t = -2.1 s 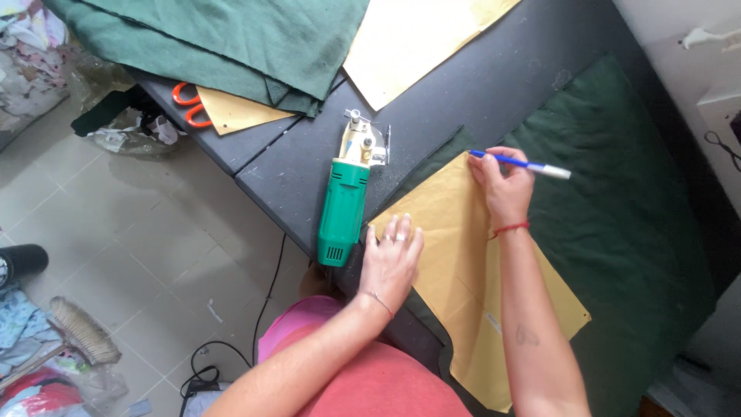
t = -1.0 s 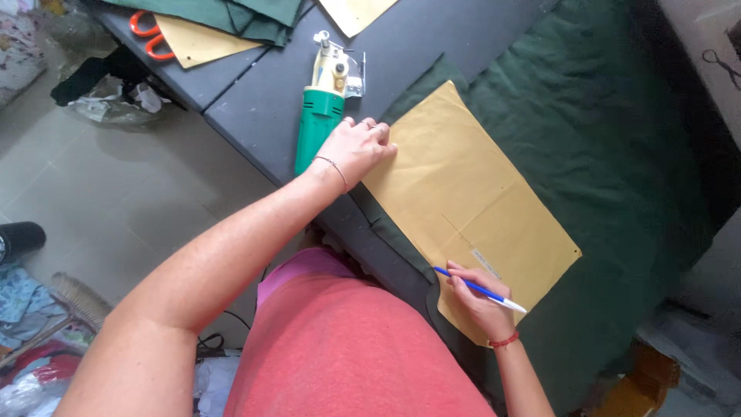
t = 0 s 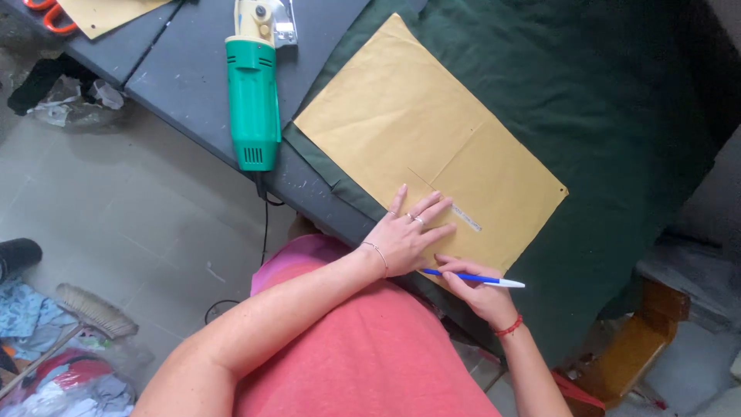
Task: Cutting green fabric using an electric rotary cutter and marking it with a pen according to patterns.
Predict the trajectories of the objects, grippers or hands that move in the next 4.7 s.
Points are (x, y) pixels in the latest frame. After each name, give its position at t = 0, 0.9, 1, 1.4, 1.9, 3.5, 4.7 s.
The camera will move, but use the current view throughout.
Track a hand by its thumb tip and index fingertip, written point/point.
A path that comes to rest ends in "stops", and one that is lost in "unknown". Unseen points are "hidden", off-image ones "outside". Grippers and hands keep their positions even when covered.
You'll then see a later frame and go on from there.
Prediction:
blue pen with white cap: (475, 278) (574, 280) (577, 293) stops
green electric rotary cutter: (254, 87) (254, 87) (254, 87) (254, 87) (254, 87) (254, 87) (316, 188)
yellow paper pattern with white label: (431, 156) (431, 156) (431, 156) (484, 220) outside outside hidden
left hand: (425, 260)/(455, 225) (420, 283)/(454, 244) (427, 281)/(446, 259) (451, 316)/(449, 312) outside outside (169, 262)/(190, 259)
right hand: (441, 274)/(436, 269) (550, 293)/(575, 293) (554, 291)/(578, 291) (528, 312)/(521, 319) outside outside (277, 208)/(332, 179)

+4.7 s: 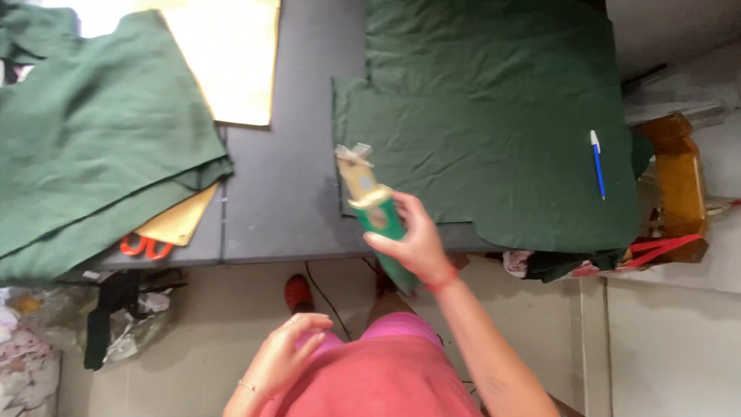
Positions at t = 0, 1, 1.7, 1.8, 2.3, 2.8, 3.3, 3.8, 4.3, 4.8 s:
green electric rotary cutter: (376, 214) (588, 311) (587, 286) (588, 279) (581, 227) (575, 160) (598, 120) (566, 98) (516, 88) (464, 83)
left hand: (319, 337)/(329, 327) (545, 236)/(543, 240) (531, 231)/(541, 243) (534, 232)/(546, 241) (550, 229)/(542, 236) (550, 238)/(542, 233) (415, 172)/(419, 155) (402, 176)/(406, 159) (397, 177)/(400, 160) (393, 181)/(391, 163)
right hand: (369, 237)/(387, 195) (584, 305)/(585, 300) (579, 276)/(584, 274) (578, 267)/(581, 264) (561, 216)/(574, 216) (552, 150)/(565, 152) (606, 128)/(584, 108) (584, 108)/(564, 94) (534, 98)/(514, 87) (477, 100)/(458, 78)

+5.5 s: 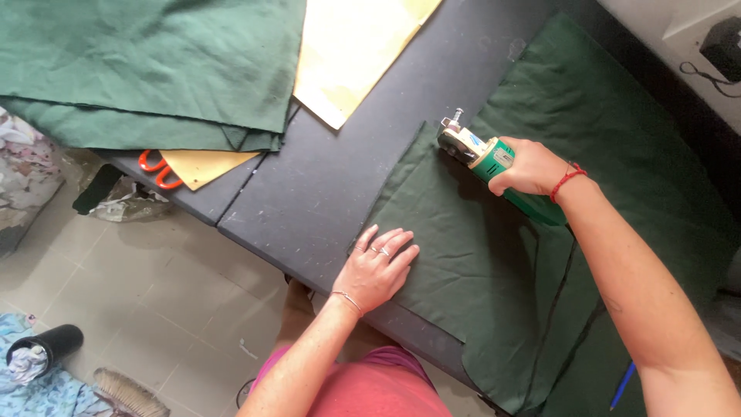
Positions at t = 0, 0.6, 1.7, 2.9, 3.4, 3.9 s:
green electric rotary cutter: (496, 163) (457, 133) outside outside outside outside
left hand: (409, 265)/(416, 249) (405, 262)/(412, 246) (478, 412)/(488, 415) outside outside outside
right hand: (493, 195)/(494, 163) (450, 166)/(461, 129) outside outside outside outside

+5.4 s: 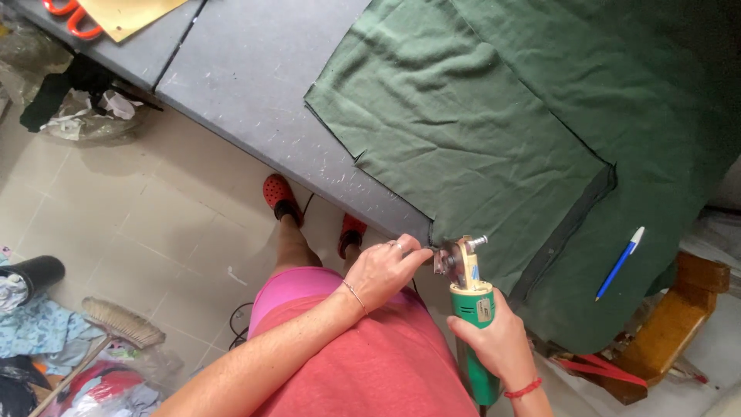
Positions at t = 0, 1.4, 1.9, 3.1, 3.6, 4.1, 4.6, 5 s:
green electric rotary cutter: (472, 313) (452, 198) (409, 155) (292, 163) (279, 126) (321, 60) (378, 3) (372, 25)
narrow green fabric strip: hidden hidden hidden (151, 23) (159, 26) (274, 53) (273, 36) (183, 111)
left hand: (402, 256)/(425, 255) (424, 268)/(429, 263) (417, 271)/(426, 262) (265, 69)/(278, 63) (228, 56)/(266, 66) (220, 56)/(246, 54) (198, 54)/(228, 51) (64, 122)/(84, 128)
right hand: (452, 320)/(467, 297) (441, 229)/(457, 188) (409, 185)/(424, 163) (271, 141)/(300, 164) (273, 91)/(295, 129) outside/(341, 67) outside/(393, 11) outside/(368, 22)

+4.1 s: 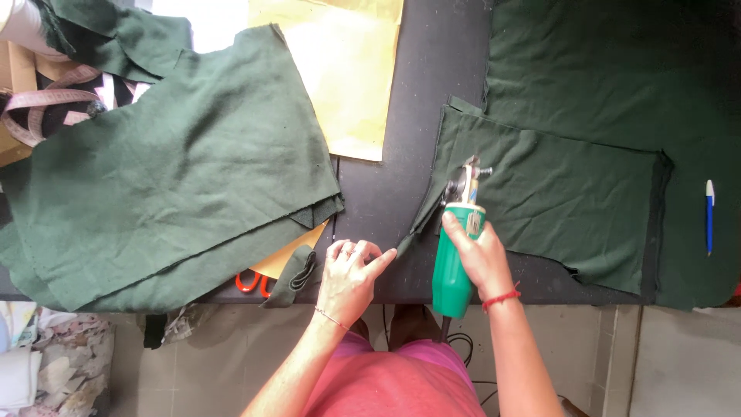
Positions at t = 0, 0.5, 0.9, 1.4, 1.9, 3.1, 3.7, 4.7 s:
green electric rotary cutter: (460, 236) (472, 176) (467, 185) (517, 278) (663, 308) (549, 224) (428, 211) (390, 199)
large green fabric sheet: (619, 81) (619, 81) (619, 81) (619, 81) (619, 81) (619, 81) (619, 81) (635, 87)
cut green fabric panel: (553, 197) (553, 197) (553, 197) (553, 197) (571, 199) hidden (200, 172) (200, 172)
narrow green fabric strip: (408, 240) (404, 230) (350, 305) hidden hidden hidden hidden hidden
left hand: (371, 261)/(392, 252) (359, 269)/(383, 259) (285, 363)/(298, 359) (210, 337)/(208, 336) (483, 189)/(451, 171) unknown
right hand: (437, 211)/(459, 224) (449, 148)/(472, 167) (452, 177)/(456, 182) (504, 279)/(509, 272) (650, 302)/(648, 300) (534, 241)/(559, 217) (426, 236)/(448, 199) (699, 231)/(701, 225)

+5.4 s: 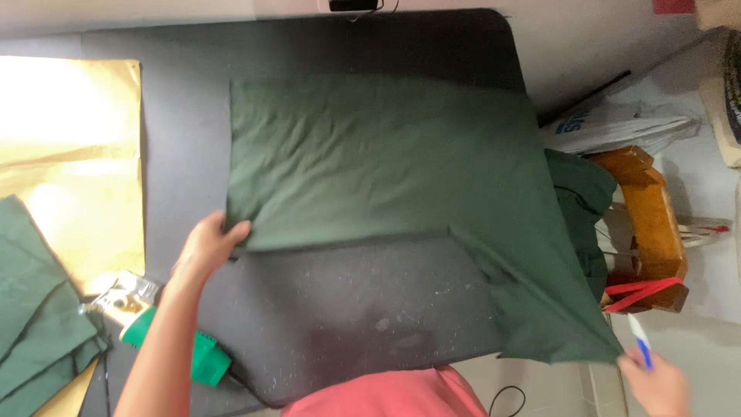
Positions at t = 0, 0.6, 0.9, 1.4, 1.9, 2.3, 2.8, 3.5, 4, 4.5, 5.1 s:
blue pen with white cap: (641, 344) (570, 218) (572, 131) (615, 132) (511, 112) (523, 110) (418, 185) (371, 228) (390, 229) (459, 231) (463, 234)
yellow paper pattern with printed text: (75, 162) (75, 162) (75, 162) (75, 162) (75, 162) (75, 162) (75, 162) (64, 150) (293, 151) (350, 218) (341, 223)
large green fabric sheet: (405, 174) (399, 213) (402, 231) (415, 195) (429, 171) (410, 169) (379, 223) stops
left hand: (248, 229)/(229, 240) (257, 257)/(237, 232) (383, 170)/(382, 171) (483, 137)/(475, 130) (488, 120)/(478, 116) (291, 150)/(275, 145) (339, 236)/(313, 204) (72, 163)/(71, 122) (261, 232)/(233, 239) (257, 287)/(246, 280) (234, 303)/(226, 305)
right hand: (624, 361)/(627, 354) (568, 228)/(570, 237) (562, 150)/(553, 135) (585, 137)/(583, 130) (505, 129)/(506, 122) (513, 127)/(521, 120) (417, 175)/(399, 179) (363, 218)/(354, 220) (372, 220)/(385, 207) (437, 237)/(455, 210) (441, 237)/(456, 216)

